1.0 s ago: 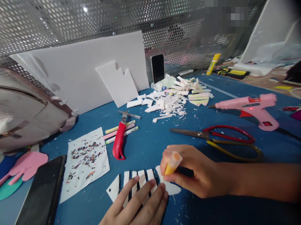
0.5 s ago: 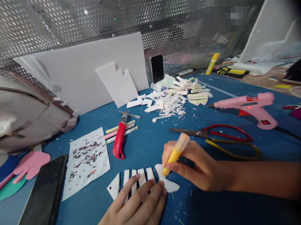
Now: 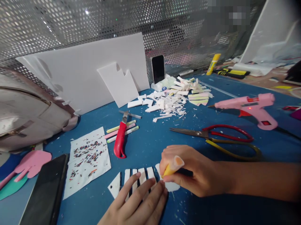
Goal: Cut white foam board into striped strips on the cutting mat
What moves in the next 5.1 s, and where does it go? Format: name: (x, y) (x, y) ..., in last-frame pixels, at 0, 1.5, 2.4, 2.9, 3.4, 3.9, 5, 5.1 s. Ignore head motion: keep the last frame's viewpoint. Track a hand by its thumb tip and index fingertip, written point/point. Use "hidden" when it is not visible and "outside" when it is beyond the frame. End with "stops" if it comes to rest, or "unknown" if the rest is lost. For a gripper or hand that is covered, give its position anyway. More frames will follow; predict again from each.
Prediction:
yellow marker pen: (172, 166) (169, 156) (170, 158) (170, 160) (166, 155) (170, 155) stops
right hand: (164, 175)/(170, 181) (164, 165)/(169, 171) (166, 165)/(173, 173) (164, 172)/(167, 173) (160, 165)/(170, 168) (163, 167)/(168, 172) stops

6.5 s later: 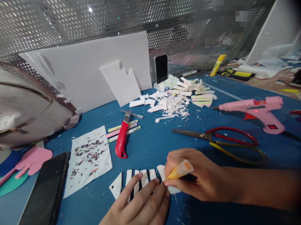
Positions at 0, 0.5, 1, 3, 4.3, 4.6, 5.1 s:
yellow marker pen: (179, 171) (178, 153) (175, 161) (178, 156) (175, 156) stops
left hand: (159, 207)/(168, 196) (157, 216)/(168, 196) (157, 209)/(166, 194) (142, 220)/(141, 186) (137, 195)/(137, 158) (137, 217)/(134, 156) (137, 214)/(134, 157)
right hand: (167, 182)/(174, 183) (169, 164)/(172, 171) (168, 173)/(174, 179) (169, 169)/(169, 174) (169, 164)/(170, 170) stops

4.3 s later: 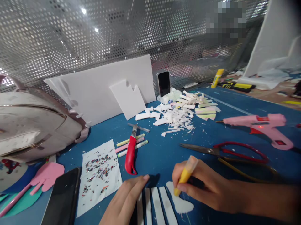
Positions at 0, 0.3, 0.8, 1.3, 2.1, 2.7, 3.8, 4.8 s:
yellow marker pen: (185, 175) (187, 175) (186, 174) (194, 182) (182, 189) (187, 188) (192, 198) (193, 181)
striped foam fish cutout: (157, 204) (157, 204) (157, 204) (157, 204) (156, 206) (151, 205) (157, 218) (162, 199)
left hand: (150, 216)/(148, 176) outside/(145, 174) outside/(144, 176) outside/(145, 177) outside/(147, 195) (125, 213)/(139, 209) outside/(132, 223) (129, 211)/(139, 193)
right hand: (180, 185)/(181, 191) (181, 185)/(181, 188) (182, 185)/(181, 191) (187, 192)/(186, 196) (181, 211)/(172, 197) (177, 194)/(170, 190) outside/(187, 204) (190, 199)/(185, 185)

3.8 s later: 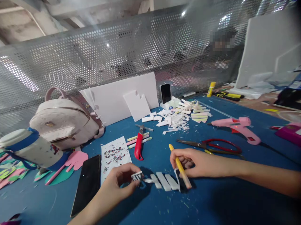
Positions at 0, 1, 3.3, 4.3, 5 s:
yellow marker pen: (180, 166) (183, 160) (195, 178) (191, 157) (188, 168)
striped foam fish cutout: (158, 181) (161, 175) stops
left hand: (143, 182)/(142, 180) (139, 179)/(145, 168) (142, 193)/(154, 180) (145, 174)/(149, 168) (149, 179)/(153, 172)
right hand: (180, 180)/(177, 171) (180, 171)/(177, 163) (184, 181)/(184, 181) (184, 169)/(186, 163) (186, 175)/(179, 170)

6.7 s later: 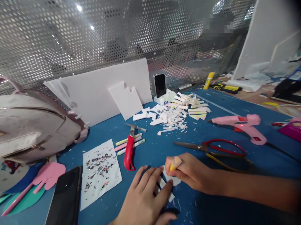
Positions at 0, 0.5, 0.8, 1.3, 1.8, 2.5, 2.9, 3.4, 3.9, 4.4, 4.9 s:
yellow marker pen: (174, 164) (173, 161) (173, 160) (174, 158) (185, 145) (195, 157) stops
striped foam fish cutout: (163, 186) (164, 189) (164, 189) (168, 193) (171, 207) stops
left hand: (180, 223)/(173, 182) (180, 219)/(171, 179) (180, 219)/(172, 180) (178, 209)/(173, 181) (175, 177)/(171, 178) (171, 173)/(169, 177) (172, 174)/(168, 178) (173, 173)/(167, 177) (175, 175)/(169, 177) (178, 176)/(171, 172) (180, 179)/(170, 172)
right hand: (168, 171)/(170, 178) (169, 167)/(171, 174) (169, 165)/(172, 174) (170, 162)/(171, 170) (181, 147)/(177, 155) (188, 163)/(188, 173) (187, 161)/(185, 172) stops

